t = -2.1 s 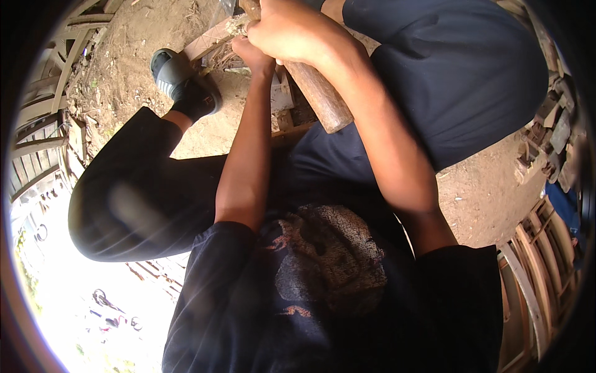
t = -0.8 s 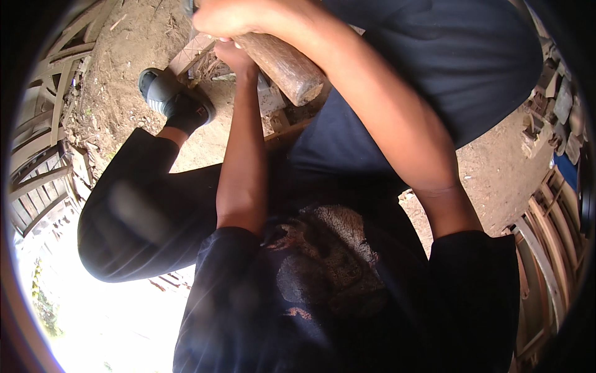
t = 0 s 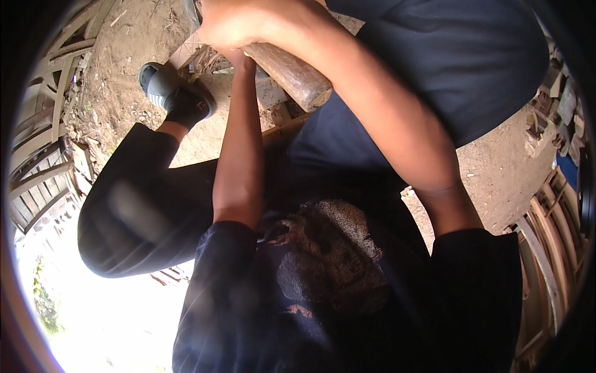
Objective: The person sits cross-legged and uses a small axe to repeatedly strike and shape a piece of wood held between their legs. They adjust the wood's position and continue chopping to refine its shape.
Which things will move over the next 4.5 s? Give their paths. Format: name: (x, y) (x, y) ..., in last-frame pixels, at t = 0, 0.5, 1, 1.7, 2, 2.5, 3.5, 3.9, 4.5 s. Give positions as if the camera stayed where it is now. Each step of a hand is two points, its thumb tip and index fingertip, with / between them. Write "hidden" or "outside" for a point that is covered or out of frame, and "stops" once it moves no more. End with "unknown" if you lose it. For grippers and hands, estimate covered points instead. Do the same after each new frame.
small axe with wooden handle: (259, 48) (257, 50) (268, 44) (269, 54) (265, 49) (268, 56) (299, 31) (304, 41) (316, 38)
chisel with frayed wooden handle: (235, 56) (234, 60) (241, 51) hidden hidden hidden (234, 52) (219, 55) (250, 37)
left hand: (240, 17)/(232, 17) (240, 22)/(235, 20) (255, 16)/(243, 18) (243, 20)/(236, 21) (247, 23)/(244, 24) (255, 26)/(250, 36) (231, 26)/(232, 33) (217, 28)/(216, 36) (256, 14)/(254, 19)
right hand: (204, 38)/(218, 32) (209, 39)/(219, 31) (218, 18)/(228, 16) (222, 41)/(218, 37) (225, 40)/(228, 39) (237, 46)/(235, 41) (301, 49)/(306, 51) (306, 51)/(311, 55) (303, 43)/(312, 46)

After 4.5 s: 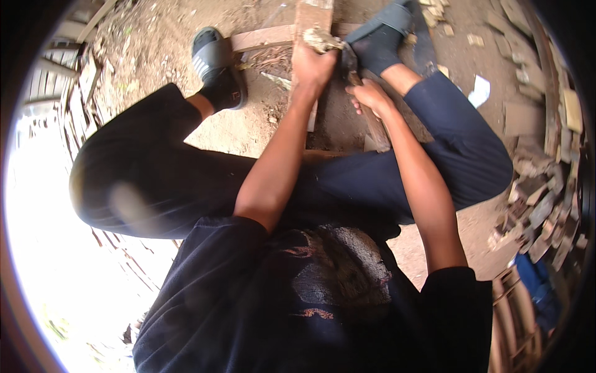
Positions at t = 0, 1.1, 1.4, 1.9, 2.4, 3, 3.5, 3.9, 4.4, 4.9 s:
small axe with wooden handle: (359, 91) (368, 49) (369, 43) (366, 38) (377, 43) (372, 29) (366, 43) (362, 39) (369, 37) (387, 38)
chisel with frayed wooden handle: (315, 63) (326, 74) (331, 68) (329, 70) (324, 69) (323, 68) (321, 68) (316, 68) (321, 70) (339, 71)
left hand: (332, 47)/(326, 50) (339, 51)/(329, 39) (346, 56)/(340, 50) (346, 55)/(335, 39) (341, 50)/(329, 35) (336, 46)/(323, 33) (333, 44)/(318, 27) (330, 42)/(316, 30) (334, 48)/(319, 33) (356, 53)/(351, 48)
right hand: (348, 90)/(352, 96) (351, 34)/(359, 46) (349, 28)/(355, 40) (347, 23)/(352, 34) (355, 27)/(359, 38) (350, 12)/(354, 23) (344, 27)/(350, 39) (344, 26)/(350, 37) (347, 21)/(351, 33) (368, 22)/(371, 34)

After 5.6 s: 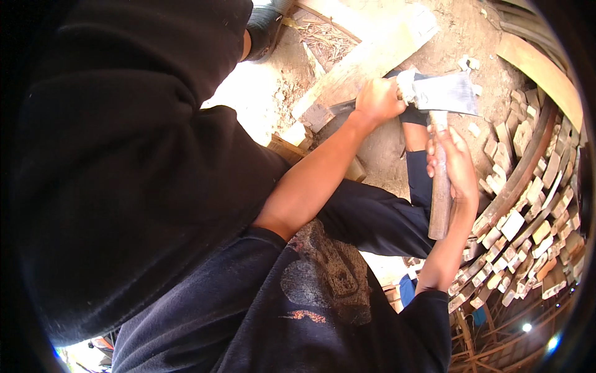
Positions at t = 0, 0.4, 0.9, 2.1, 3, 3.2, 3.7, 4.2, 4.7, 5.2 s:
small axe with wooden handle: (441, 143) (444, 139) (443, 136) (445, 127) (438, 125) (451, 118) (444, 123) (452, 120) (438, 121) (451, 119)
left hand: (401, 101)/(398, 93) (400, 91)/(399, 81) (401, 86)/(400, 70) (399, 87)/(393, 75) (399, 87)/(393, 74) (397, 87)/(393, 73) (398, 87)/(390, 77) (397, 86)/(388, 77) (396, 90)/(388, 82) (394, 92)/(386, 82)
right hand: (450, 122)/(439, 126) (445, 119)/(435, 124) (445, 113)/(432, 117) (444, 103)/(434, 111) (441, 101)/(428, 108) (453, 92)/(439, 98) (439, 97)/(431, 108) (451, 94)/(440, 100) (440, 96)/(432, 106) (448, 95)/(441, 107)

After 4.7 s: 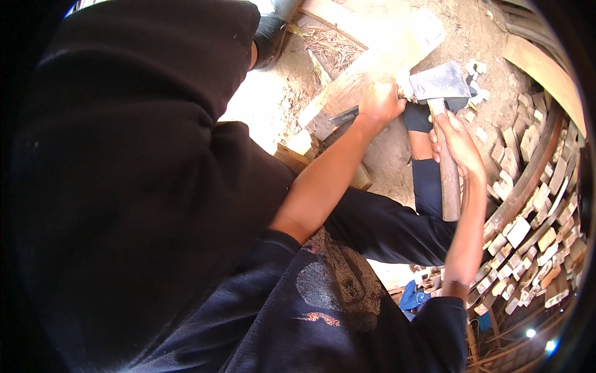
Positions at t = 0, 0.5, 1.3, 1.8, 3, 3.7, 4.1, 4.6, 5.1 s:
small axe with wooden handle: (443, 132) (457, 130) (452, 132) (418, 165) (417, 172) (408, 137) (420, 134) (410, 140) (403, 143)
chisel with frayed wooden handle: (375, 103) (375, 103) (375, 106) (364, 116) (352, 72) (358, 82) (353, 74) (355, 82) (361, 84)
left hand: (402, 99)/(394, 91) (400, 101)/(393, 92) (397, 105)/(390, 96) (390, 108)/(386, 100) (379, 59)/(374, 66) (395, 84)/(385, 76) (390, 70)/(379, 58) (391, 75)/(375, 74) (398, 82)/(383, 76)
right hand: (445, 107)/(438, 117) (454, 106)/(447, 118) (450, 108)/(441, 116) (419, 145)/(410, 148) (427, 142)/(417, 145) (409, 118)/(401, 115) (428, 110)/(415, 109) (422, 112)/(413, 109) (419, 116)/(410, 108)

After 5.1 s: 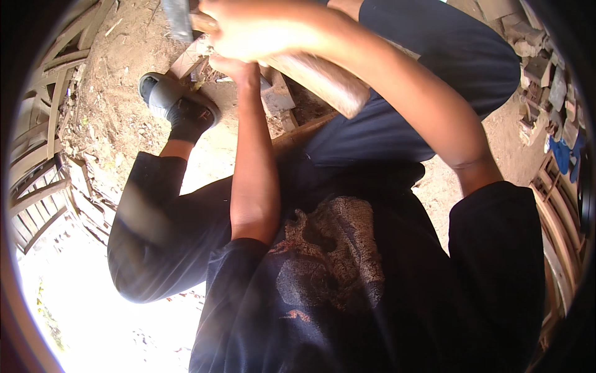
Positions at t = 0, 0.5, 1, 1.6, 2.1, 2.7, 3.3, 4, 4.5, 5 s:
small axe with wooden handle: (268, 54) (281, 59) (282, 61) (275, 47) (272, 45) (274, 23) (264, 35) (286, 24) (337, 58) (331, 75)
chisel with frayed wooden handle: (235, 63) (236, 68) (239, 68) (235, 68) (241, 61) (236, 64) (230, 71) (244, 68) (213, 66) (101, 116)
left hand: (239, 30)/(239, 38) (243, 32)/(241, 41) (240, 34)/(240, 41) (243, 31)/(237, 36) (244, 26)/(247, 39) (235, 30)/(239, 48) (232, 33)/(236, 45) (245, 38)/(248, 46) (210, 36)/(211, 45) (70, 66)/(74, 54)
right hand: (220, 45)/(230, 42) (241, 53)/(246, 53) (225, 52)/(233, 48) (229, 44)/(239, 46) (227, 40)/(232, 34) (230, 32)/(239, 30) (224, 38)/(237, 33) (250, 37)/(263, 39) (295, 42)/(292, 32) (311, 72)/(308, 59)

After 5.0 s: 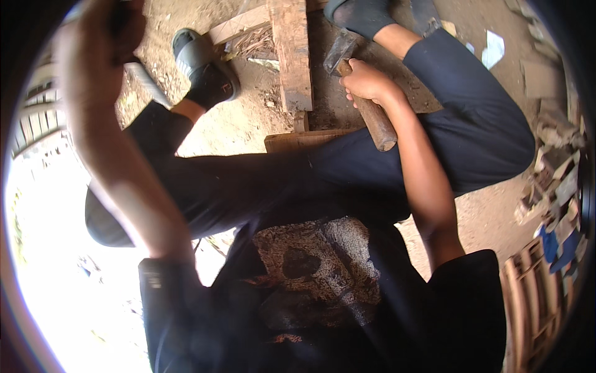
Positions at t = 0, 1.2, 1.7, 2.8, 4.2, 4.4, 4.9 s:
small axe with wooden handle: (360, 93) (371, 96) (370, 91) (370, 53) (338, 61) (343, 54) (337, 71)
chisel with frayed wooden handle: (128, 58) (83, 81) (281, 35) (279, 46) (284, 48) stops
left hand: outside (80, 67)/(83, 78) outside/(291, 6) (291, 22)/(290, 32) (301, 27)/(297, 21) (296, 27)/(295, 24) (291, 29)/(292, 25)
right hand: (342, 83)/(345, 69) (357, 90)/(360, 86) (352, 84)/(354, 88) (321, 16)/(330, 25) (282, 24)/(289, 26) (281, 16)/(285, 21) (284, 28)/(302, 33)

